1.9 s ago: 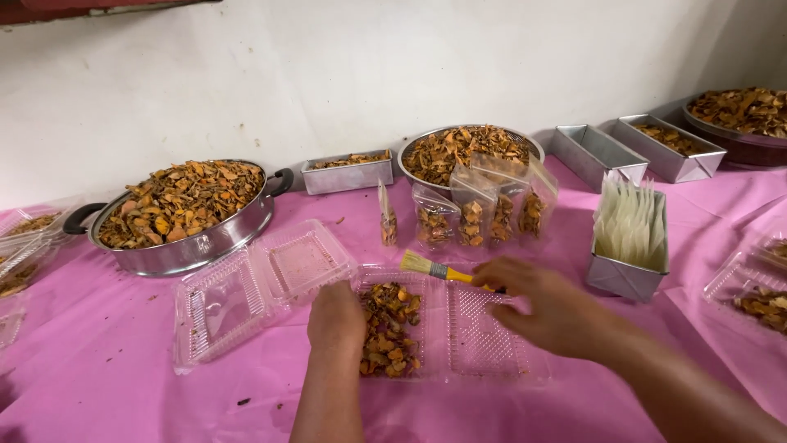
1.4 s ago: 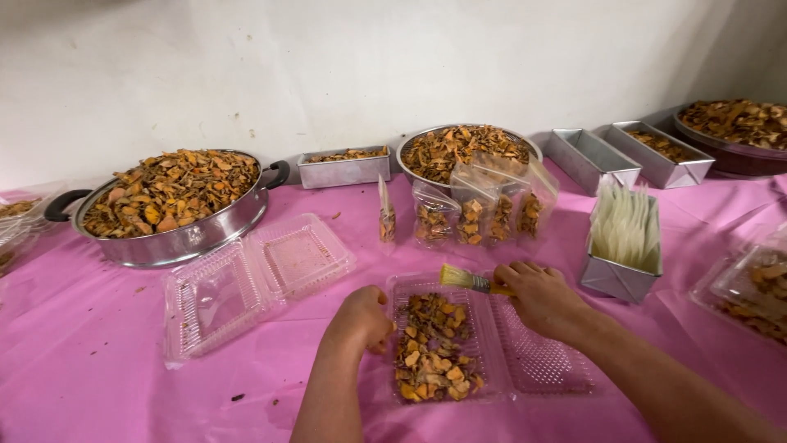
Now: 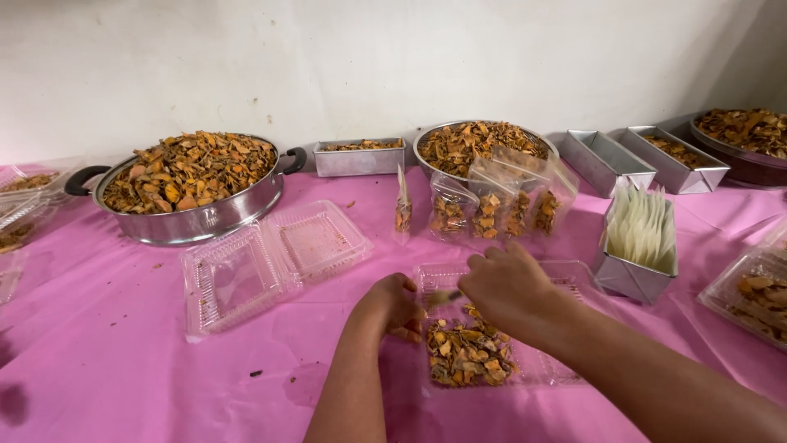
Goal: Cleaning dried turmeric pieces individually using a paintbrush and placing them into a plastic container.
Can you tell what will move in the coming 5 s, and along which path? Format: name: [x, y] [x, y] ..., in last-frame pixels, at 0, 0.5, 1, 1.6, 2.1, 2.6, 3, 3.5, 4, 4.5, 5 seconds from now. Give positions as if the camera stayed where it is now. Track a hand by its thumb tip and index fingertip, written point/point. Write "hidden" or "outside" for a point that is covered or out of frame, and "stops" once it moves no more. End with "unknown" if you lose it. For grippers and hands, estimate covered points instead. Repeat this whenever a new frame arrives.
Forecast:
yellow-handled paintbrush: [453, 295] [510, 306] [513, 284] [453, 309] [513, 322] [511, 321] [587, 312] [609, 350] [650, 342] [662, 358] [655, 324]
clear clamshell container with turmeric: [510, 326] [511, 325] [522, 325] [510, 323] [516, 324] [512, 327] [513, 329] [527, 342] [530, 349] stops
small heap of dried turmeric pieces: [469, 351] [471, 353] [470, 354] [463, 354] [470, 357] [467, 359] [493, 391] stops
left hand: [423, 313]/[416, 290] [424, 314]/[413, 290] [425, 312]/[415, 290] [436, 319]/[421, 298] [431, 310]/[421, 295] [423, 311]/[417, 285] [414, 287]/[414, 261] [489, 357]/[501, 356] [480, 368]/[507, 367] [499, 358]/[502, 352] [490, 342]/[497, 345]
right hand: [487, 286]/[485, 295] [550, 297]/[543, 309] [555, 285]/[546, 297] [489, 308]/[484, 312] [558, 313]/[550, 316] [565, 317]/[539, 317] [609, 337]/[593, 301] [631, 375]/[617, 343] [669, 375]/[662, 344] [705, 372]/[668, 357] [670, 336]/[637, 316]

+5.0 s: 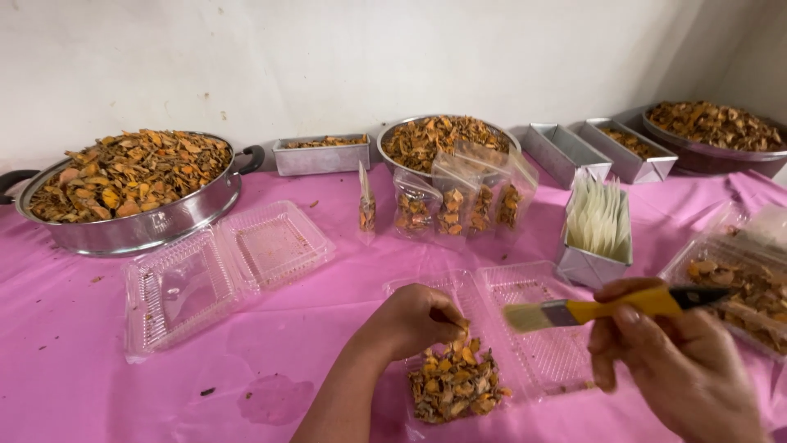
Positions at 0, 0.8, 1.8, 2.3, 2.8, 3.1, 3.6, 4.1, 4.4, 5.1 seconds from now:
yellow-handled paintbrush: [609, 308] [537, 227] [537, 241] [539, 235] [520, 255] [515, 255] [518, 250] [527, 247] [532, 241] [540, 234]
curved dried turmeric slice: [461, 335] [440, 284] [430, 308] stops
small orange turmeric piece: hidden hidden hidden [463, 359] [429, 276] [425, 277] [416, 294] [409, 300] [404, 304] [404, 304]
left hand: [455, 334]/[462, 336] [437, 288]/[439, 280] [468, 357]/[474, 348] [453, 354]/[476, 356] [428, 289]/[427, 272] [425, 284]/[421, 264] [405, 295]/[411, 290] [415, 323]/[424, 319] [480, 384]/[488, 371] [460, 325]/[470, 324]
right hand: [623, 318]/[592, 301] [537, 219]/[521, 232] [534, 235]/[525, 239] [537, 226]/[528, 232] [525, 247]/[511, 255] [514, 246]/[503, 250] [513, 245]/[506, 247] [522, 241]/[514, 244] [528, 236]/[520, 240] [534, 232]/[527, 233]

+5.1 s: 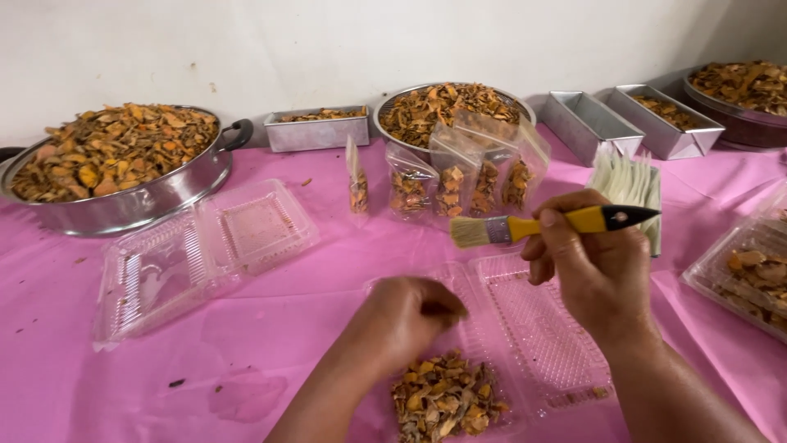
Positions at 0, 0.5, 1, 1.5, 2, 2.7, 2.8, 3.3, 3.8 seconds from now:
yellow-handled paintbrush: [551, 224] [512, 243] [538, 217] [543, 221] [549, 223] [552, 221] [552, 220] [513, 256] [538, 229]
brown dried turmeric piece: [456, 319] [421, 265] [436, 270] [420, 276] [415, 285] [408, 298] [408, 298] hidden hidden
small dried turmeric piece: hidden hidden hidden hidden hidden hidden [461, 376] [434, 300] [419, 280]
left hand: [454, 325]/[467, 323] [425, 266]/[425, 263] [432, 270]/[437, 267] [418, 273]/[418, 275] [432, 307]/[442, 307] [459, 376]/[476, 374] [463, 379]/[476, 373] [430, 300]/[438, 296] [419, 275]/[425, 275]
right hand: [544, 221]/[535, 223] [519, 236]/[504, 243] [545, 210]/[528, 224] [547, 206]/[530, 220] [548, 207]/[535, 220] [551, 204]/[538, 218] [552, 203]/[540, 217] [523, 236]/[513, 249] [528, 220]/[526, 228]

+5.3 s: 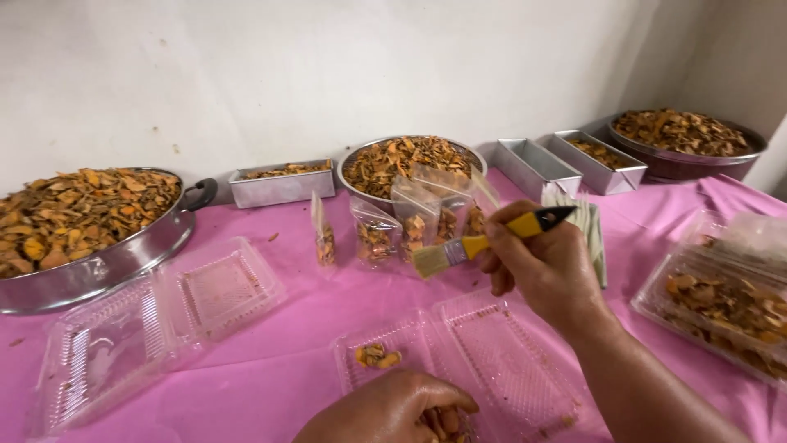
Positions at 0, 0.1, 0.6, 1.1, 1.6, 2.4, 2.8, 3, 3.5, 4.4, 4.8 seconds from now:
yellow-handled paintbrush: [492, 239] [495, 252] [502, 251] [499, 253] [497, 252] [508, 250] [466, 294] [492, 264] [500, 255] [504, 255] [513, 246]
dried turmeric slice: hidden hidden hidden hidden hidden [405, 339] [398, 311] [401, 319] [381, 350] hidden hidden
small dried turmeric piece: hidden hidden hidden hidden hidden hidden hidden hidden hidden [436, 413] [429, 375]
left hand: outside/[483, 418] outside/[484, 418] [428, 431]/[487, 416] [378, 415]/[399, 411] [382, 440]/[413, 439] [400, 345]/[404, 310] [389, 318]/[385, 294] [395, 325]/[391, 299] [367, 349]/[383, 326] [432, 413]/[455, 405] [432, 368]/[437, 354]
right hand: [491, 234]/[484, 240] [500, 239]/[490, 245] [501, 236]/[496, 251] [493, 237]/[490, 253] [492, 241]/[490, 253] [509, 241]/[504, 250] [474, 288]/[465, 296] [496, 260]/[486, 272] [495, 248]/[489, 254] [498, 248]/[491, 252] [514, 234]/[506, 244]

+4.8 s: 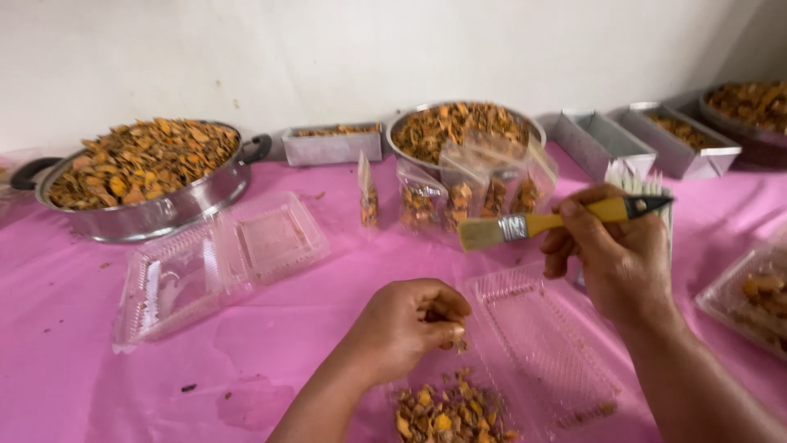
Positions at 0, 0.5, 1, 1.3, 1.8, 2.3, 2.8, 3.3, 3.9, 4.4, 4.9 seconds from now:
yellow-handled paintbrush: [562, 219] [524, 255] [527, 245] [533, 241] [494, 273] [499, 264] [500, 264] [498, 266] [517, 258] [523, 258] [529, 237]
clear clamshell container with turmeric: [487, 365] [487, 365] [487, 365] [487, 365] [498, 356] [501, 344] [500, 343] [505, 345] [504, 347] [496, 346] [496, 346]
small dried turmeric piece: [459, 340] [429, 281] [412, 300] hidden hidden hidden hidden hidden hidden hidden hidden
dried turmeric slice: hidden hidden hidden hidden hidden hidden hidden hidden hidden [427, 301] [417, 289]
left hand: [462, 333]/[469, 321] [418, 273]/[418, 253] [405, 297]/[426, 279] [445, 348]/[464, 331] [444, 386]/[465, 394] [398, 369]/[416, 379] [376, 372]/[426, 362] [465, 376]/[489, 391] [419, 362]/[457, 376] [422, 309]/[414, 255] [411, 285]/[422, 270]
right hand: [565, 206]/[554, 217] [530, 238]/[523, 251] [524, 234]/[521, 241] [530, 230]/[523, 242] [490, 270]/[490, 281] [495, 261]/[498, 270] [496, 259]/[494, 263] [495, 263]/[494, 269] [515, 257]/[509, 258] [524, 251]/[514, 254] [533, 224]/[523, 236]

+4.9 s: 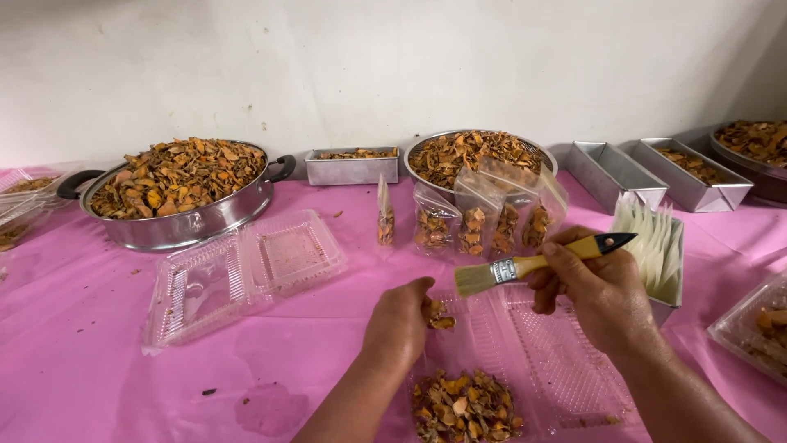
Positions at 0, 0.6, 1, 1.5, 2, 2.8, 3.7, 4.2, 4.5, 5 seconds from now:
yellow-handled paintbrush: [542, 261] [545, 262] [545, 263] [547, 259] [548, 258] [560, 254] [541, 278] [519, 284] [535, 272] [542, 270]
small dried turmeric piece: hidden hidden hidden hidden hidden [482, 380] [449, 308] [442, 311] [429, 311] [433, 314]
left hand: [427, 303]/[437, 290] [462, 412]/[486, 389] [457, 408]/[477, 405] [467, 415]/[475, 407] [475, 410]/[471, 409] [482, 384]/[490, 384] [446, 314]/[437, 278] [445, 321]/[439, 281] [420, 308]/[427, 283] [431, 323]/[446, 298]
right hand: [547, 249]/[537, 260] [547, 249]/[536, 260] [546, 249]/[538, 258] [548, 246]/[540, 258] [549, 244]/[541, 257] [561, 242]/[551, 249] [542, 273]/[534, 278] [530, 276]/[520, 278] [529, 267]/[526, 269] [535, 264]/[533, 266]

